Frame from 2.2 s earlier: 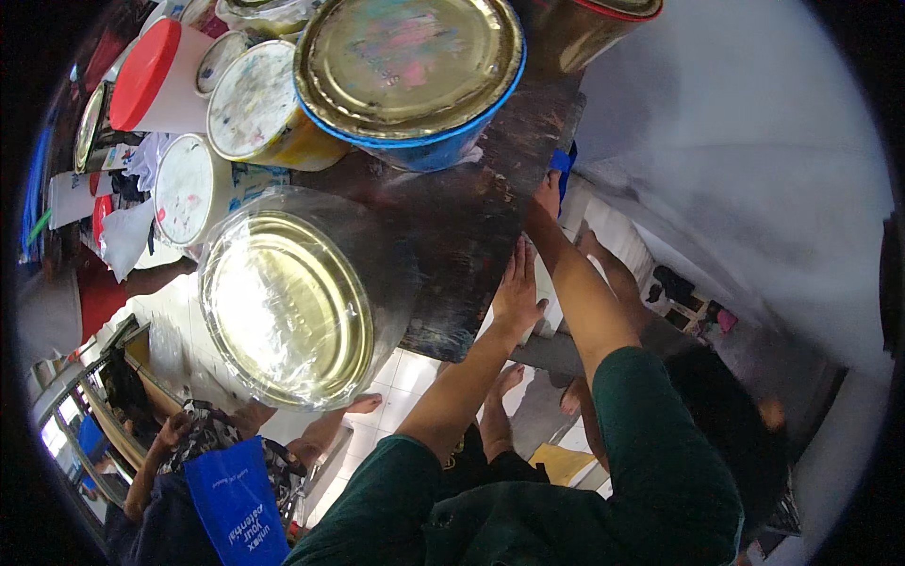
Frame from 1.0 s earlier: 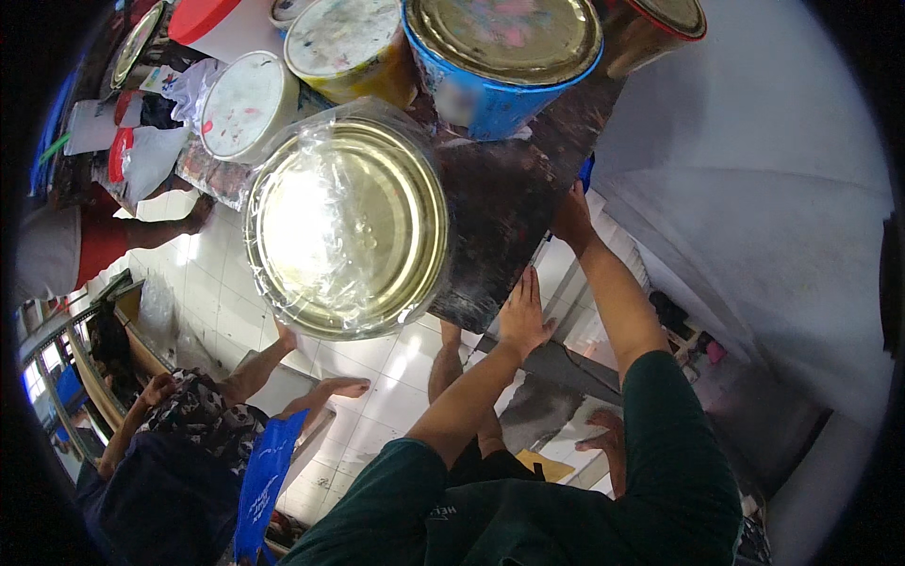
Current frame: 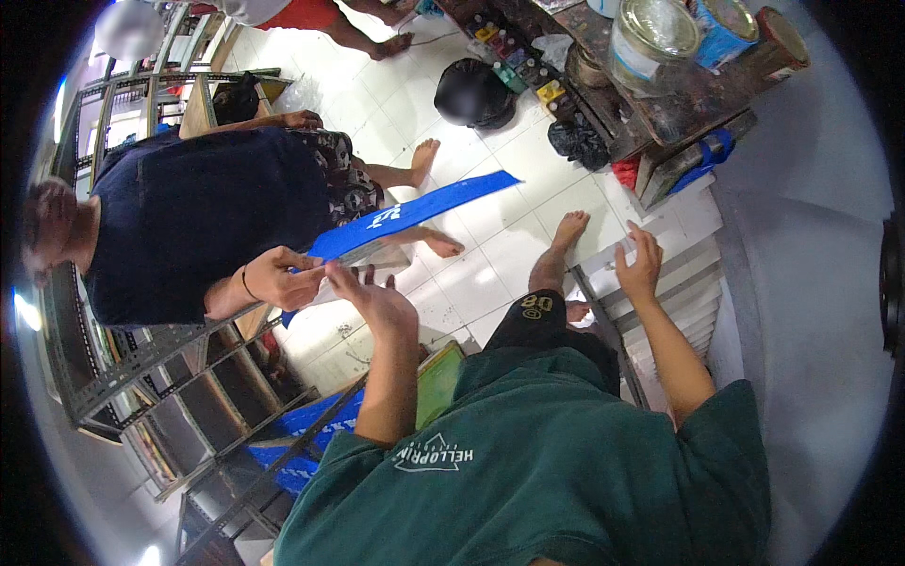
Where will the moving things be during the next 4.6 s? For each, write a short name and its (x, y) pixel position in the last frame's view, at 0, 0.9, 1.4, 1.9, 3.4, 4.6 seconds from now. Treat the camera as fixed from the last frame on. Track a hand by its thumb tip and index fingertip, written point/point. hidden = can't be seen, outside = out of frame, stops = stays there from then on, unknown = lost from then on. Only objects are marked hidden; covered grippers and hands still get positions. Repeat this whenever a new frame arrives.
blue DSL tote bag: (403, 215) (623, 262) (735, 252) (834, 162) (762, 80) (761, 88)
left hand: (331, 267)/(331, 264) (615, 333)/(656, 277) (736, 301)/(761, 253) unknown
right hand: (621, 247)/(631, 222) (828, 253)/(838, 204) unknown

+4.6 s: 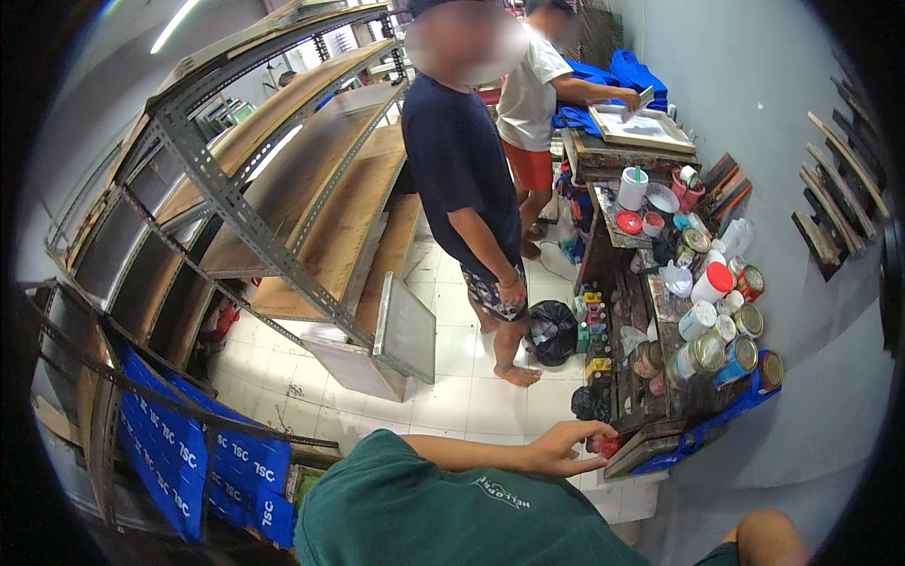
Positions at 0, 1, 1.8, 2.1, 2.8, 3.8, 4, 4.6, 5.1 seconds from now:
left hand: (604, 462)/(615, 435) (630, 457)/(641, 427) (599, 476)/(610, 445) (568, 455)/(578, 426) (489, 380)/(482, 369) (547, 356)/(531, 344) (575, 312)/(556, 303) (534, 215)/(544, 226) (587, 220)/(589, 228)

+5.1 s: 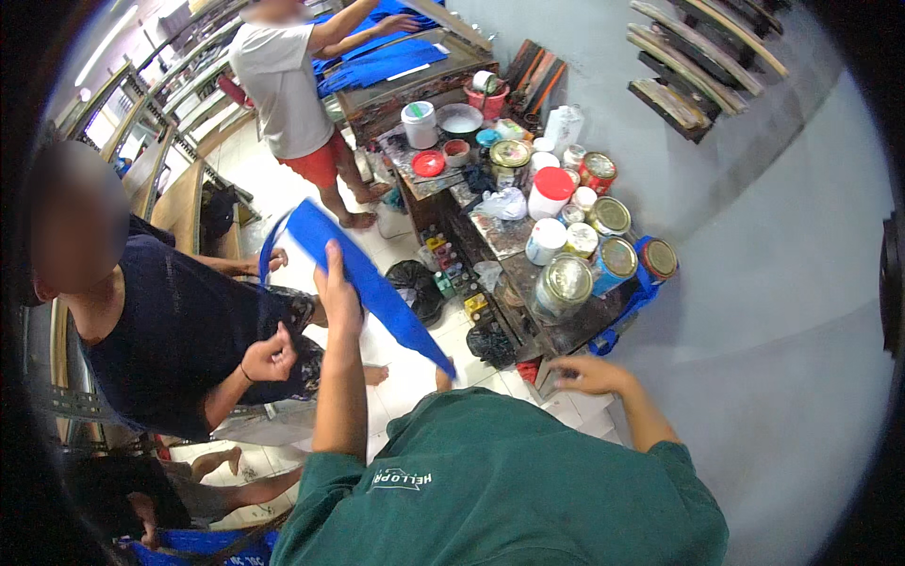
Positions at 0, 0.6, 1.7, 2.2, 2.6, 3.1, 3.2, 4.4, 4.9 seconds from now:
blue DSL tote bag: (365, 283) (648, 230) (718, 139) (726, 128) (726, 132) (728, 130) (727, 130) (712, 125) (712, 125)
blue DSL tote bag: hidden hidden hidden hidden hidden hidden hidden (363, 218) (367, 325)
left hand: (329, 243)/(344, 241) (689, 152)/(669, 162) (730, 98)/(749, 67) (774, 94)/(779, 84) (779, 80)/(780, 80) (783, 73)/(781, 69) (778, 58)/(777, 54) (429, 287)/(403, 297) (328, 307)/(329, 305)
right hand: (558, 387)/(551, 366) (773, 156)/(765, 141) (776, 84)/(779, 71) (775, 75)/(776, 70) (772, 75)/(773, 73) (768, 76)/(766, 68) (765, 76)/(765, 67) unknown

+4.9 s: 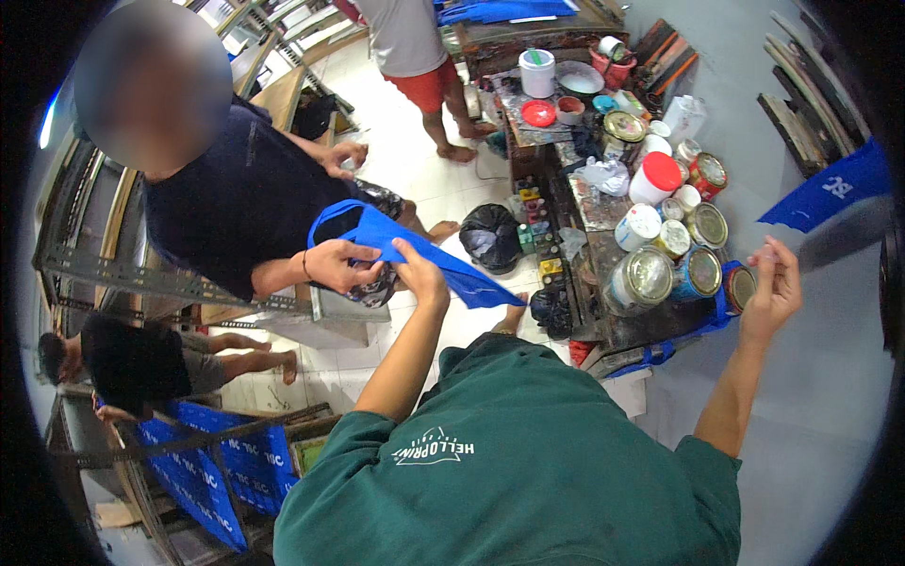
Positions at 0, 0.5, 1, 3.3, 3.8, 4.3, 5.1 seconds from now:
blue DSL tote bag: (431, 265) (598, 160) (654, 84) (714, 96) stops
blue DSL tote bag: hidden hidden hidden hidden hidden (438, 73) (434, 194)
left hand: (397, 238)/(401, 234) (587, 87)/(598, 108) outside/(639, 11) unknown
right hand: (765, 250)/(766, 237) (754, 103)/(748, 89) unknown

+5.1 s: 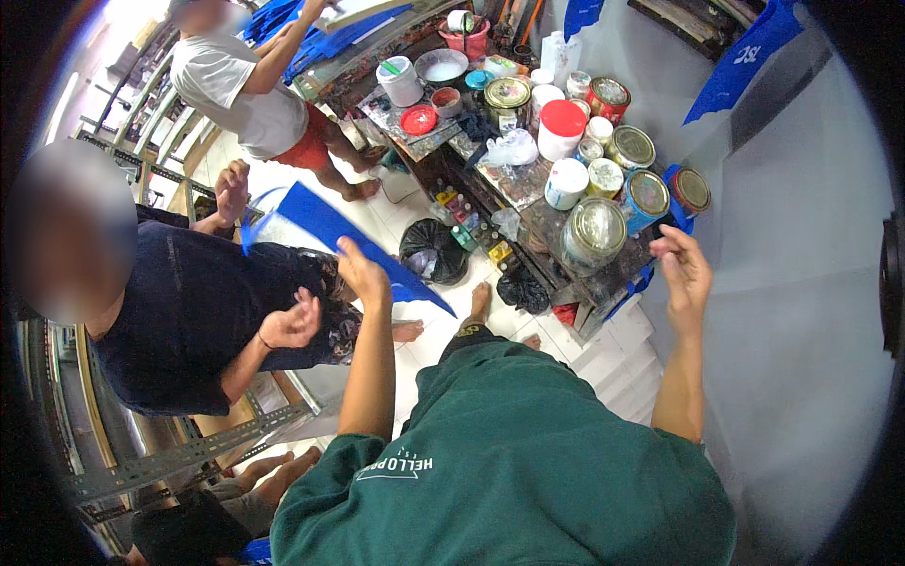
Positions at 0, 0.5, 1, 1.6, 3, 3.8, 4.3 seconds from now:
blue DSL tote bag: (353, 245) (393, 229) (408, 284) (441, 271) (478, 196) (474, 204) (474, 204)
blue DSL tote bag: hidden hidden hidden hidden hidden (307, 215) (348, 289)
left hand: (337, 239)/(350, 241) (351, 284)/(365, 258) (371, 334)/(408, 324) (423, 290)/(419, 270) (474, 321)/(470, 307) (399, 289)/(374, 287) (325, 289)/(331, 289)
right hand: (664, 256)/(663, 230) (441, 302)/(443, 278) (420, 284)/(434, 253) (480, 297)/(483, 281) (502, 203)/(513, 203) (487, 263)/(491, 253) (469, 278)/(468, 272)

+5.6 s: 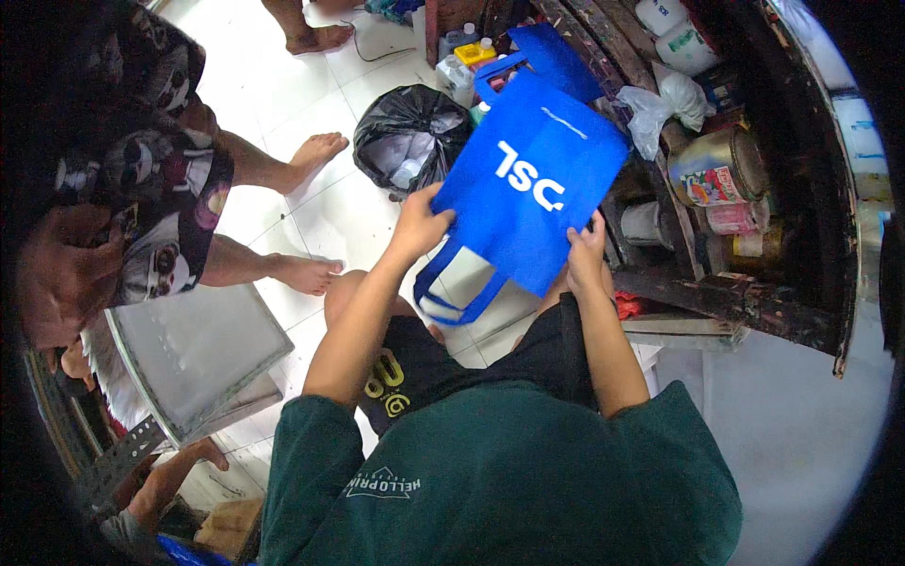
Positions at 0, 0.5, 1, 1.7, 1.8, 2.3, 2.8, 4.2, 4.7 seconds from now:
blue DSL tote bag: (530, 177) (603, 157) stops
blue DSL tote bag: hidden hidden hidden hidden hidden hidden (160, 37) (521, 123) outside
left hand: (450, 212)/(453, 191) (554, 138)/(537, 98) (508, 255)/(497, 226) (485, 225)/(459, 196) (478, 214)/(450, 185) outside unknown
right hand: (570, 229)/(587, 206) (640, 198)/(643, 195) (640, 172)/(641, 179) (580, 215)/(603, 196) (567, 215)/(586, 191) (545, 231)/(552, 205) (524, 242)/(524, 220) (616, 158)/(613, 98) (666, 36)/(696, 28)

